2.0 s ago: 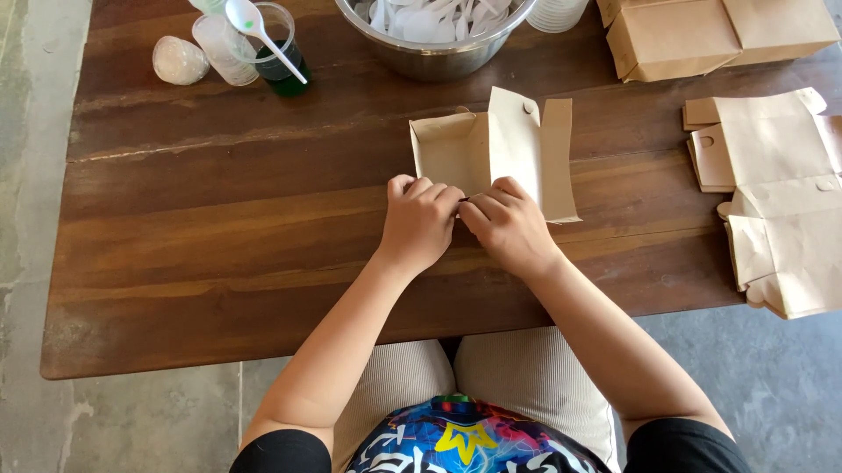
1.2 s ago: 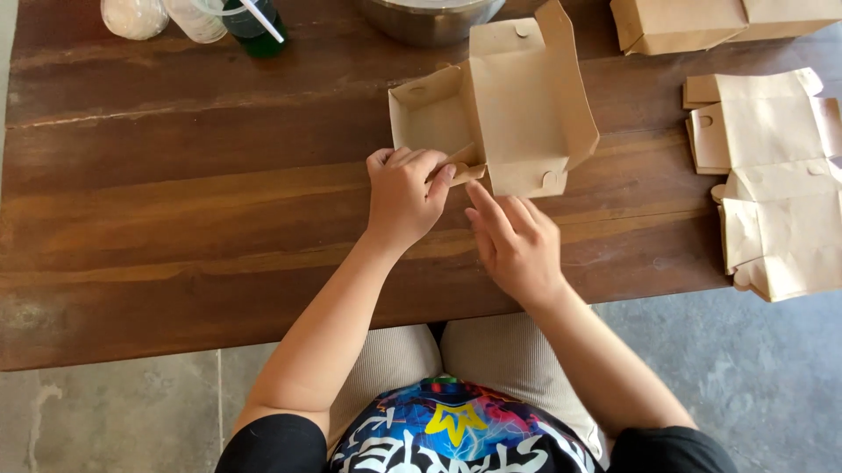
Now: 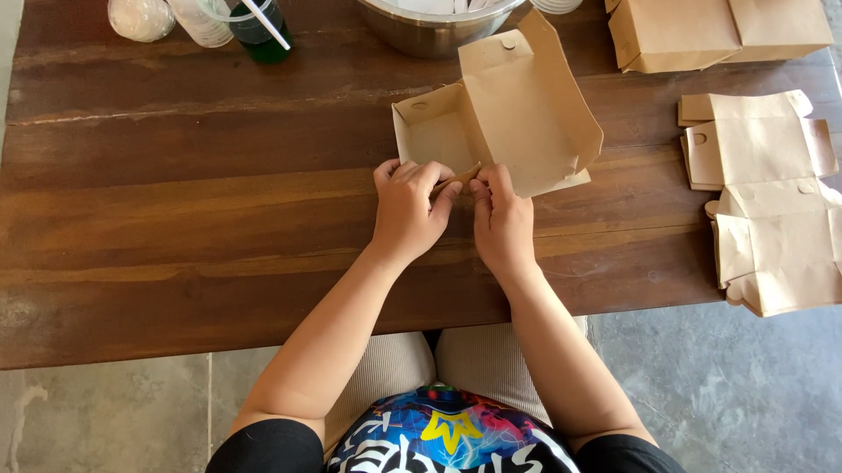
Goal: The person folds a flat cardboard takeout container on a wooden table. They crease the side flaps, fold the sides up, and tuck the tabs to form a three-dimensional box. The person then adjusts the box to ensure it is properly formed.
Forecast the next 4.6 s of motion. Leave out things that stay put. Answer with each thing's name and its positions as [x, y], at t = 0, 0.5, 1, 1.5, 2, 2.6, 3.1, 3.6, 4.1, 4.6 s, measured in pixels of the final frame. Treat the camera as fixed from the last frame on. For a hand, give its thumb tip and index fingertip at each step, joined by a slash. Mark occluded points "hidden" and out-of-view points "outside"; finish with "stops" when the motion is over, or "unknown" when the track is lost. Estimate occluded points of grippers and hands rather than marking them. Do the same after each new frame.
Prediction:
brown cardboard takeout box: [489, 121] [484, 119] [485, 121] [485, 124] [493, 142] [504, 162] [474, 136] [444, 125] [513, 77] [480, 57]
left hand: [463, 185]/[452, 182] [458, 179]/[452, 184] [457, 178]/[453, 182] [461, 187]/[455, 190] [447, 194]/[453, 176] [437, 193]/[444, 172] [429, 178]/[418, 173] [425, 175]/[436, 160] [470, 31]/[495, 21] [447, 19]/[469, 19]
right hand: [477, 179]/[476, 187] [484, 194]/[471, 183] [480, 191]/[475, 184] [478, 190]/[469, 170] [504, 217]/[497, 209] [516, 240]/[538, 204] [518, 185]/[517, 155] [447, 190]/[451, 189] [509, 48]/[494, 1] [479, 24]/outside

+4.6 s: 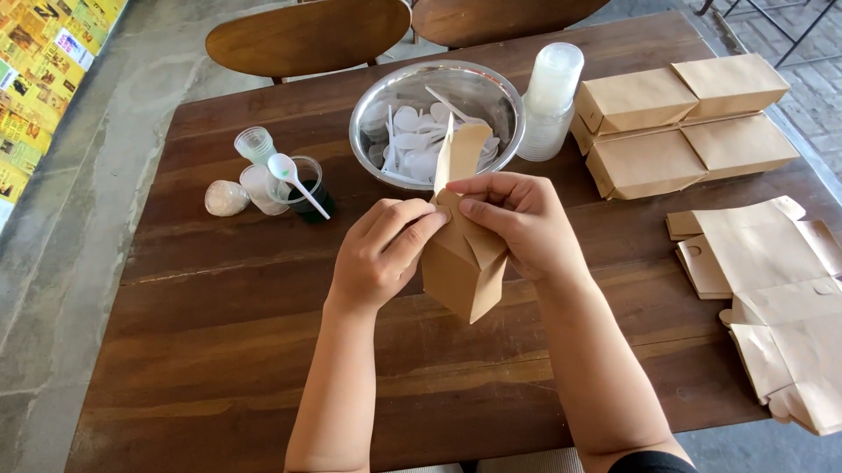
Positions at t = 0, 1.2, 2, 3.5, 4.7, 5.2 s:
brown cardboard takeout box: [460, 234] [472, 273] [467, 277] [473, 273] [450, 256] [446, 296]
left hand: [431, 218]/[446, 216] [443, 272]/[454, 271] [448, 295]/[454, 294] [448, 281]/[455, 257] [419, 255]/[429, 281] [420, 260]/[411, 287]
right hand: [459, 210]/[454, 189] [470, 265]/[471, 252] [462, 271]/[464, 264] [463, 269]/[464, 263] [432, 313]/[412, 289] [500, 249]/[516, 206]

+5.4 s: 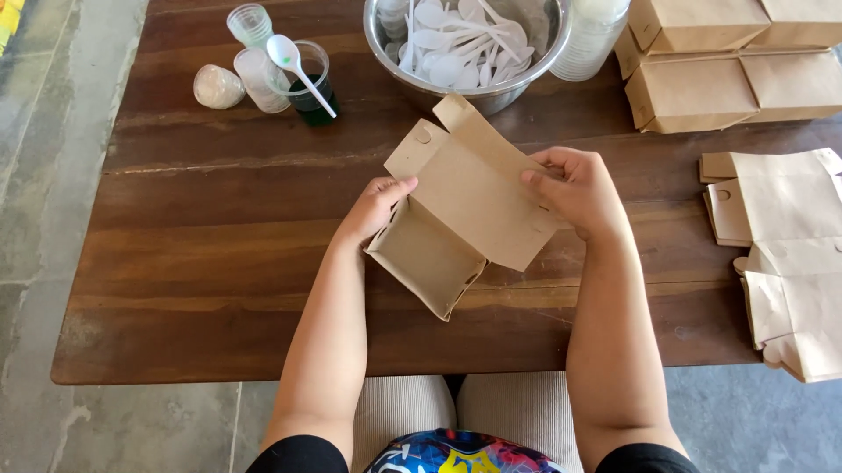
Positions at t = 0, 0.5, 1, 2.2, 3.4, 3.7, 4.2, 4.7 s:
brown cardboard takeout box: [457, 213] [451, 194] [438, 225] [458, 195] [430, 203] [426, 210] stops
left hand: [411, 184]/[404, 205] [376, 177]/[373, 153] [454, 282]/[454, 293] [391, 236]/[391, 198] [484, 260]/[479, 246] [495, 262]/[468, 207] [481, 269]/[465, 235] [475, 261]/[468, 215]
right hand: [527, 185]/[521, 169] [521, 190]/[519, 190] [514, 207]/[522, 186] [495, 252]/[514, 177] [489, 208]/[496, 202] [475, 218]/[478, 204] [482, 229]/[472, 206] [490, 293]/[499, 299]

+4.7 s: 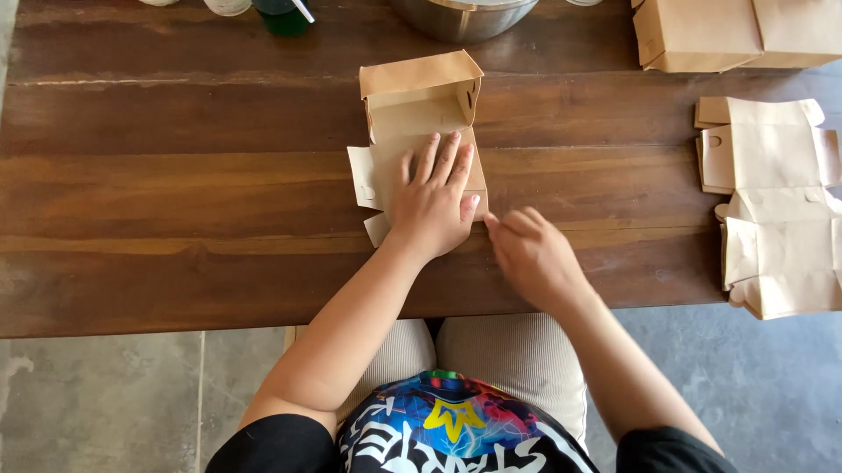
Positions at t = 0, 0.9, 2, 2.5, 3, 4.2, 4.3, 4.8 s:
right hand: [490, 233]/[497, 240] [481, 197]/[499, 215] [480, 175]/[496, 195] [473, 146]/[482, 150] [484, 202]/[494, 213] [482, 208]/[490, 217] [484, 215]/[490, 225] [477, 165]/[486, 180]

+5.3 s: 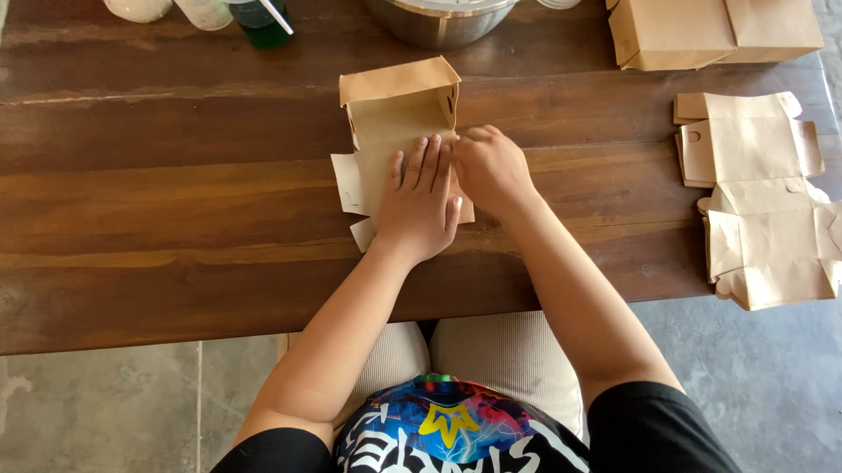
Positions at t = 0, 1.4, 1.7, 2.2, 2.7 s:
right hand: [455, 153]/[467, 160] [461, 166]/[468, 173] [465, 181]/[473, 198] [457, 152]/[466, 158] [469, 198]/[474, 205]

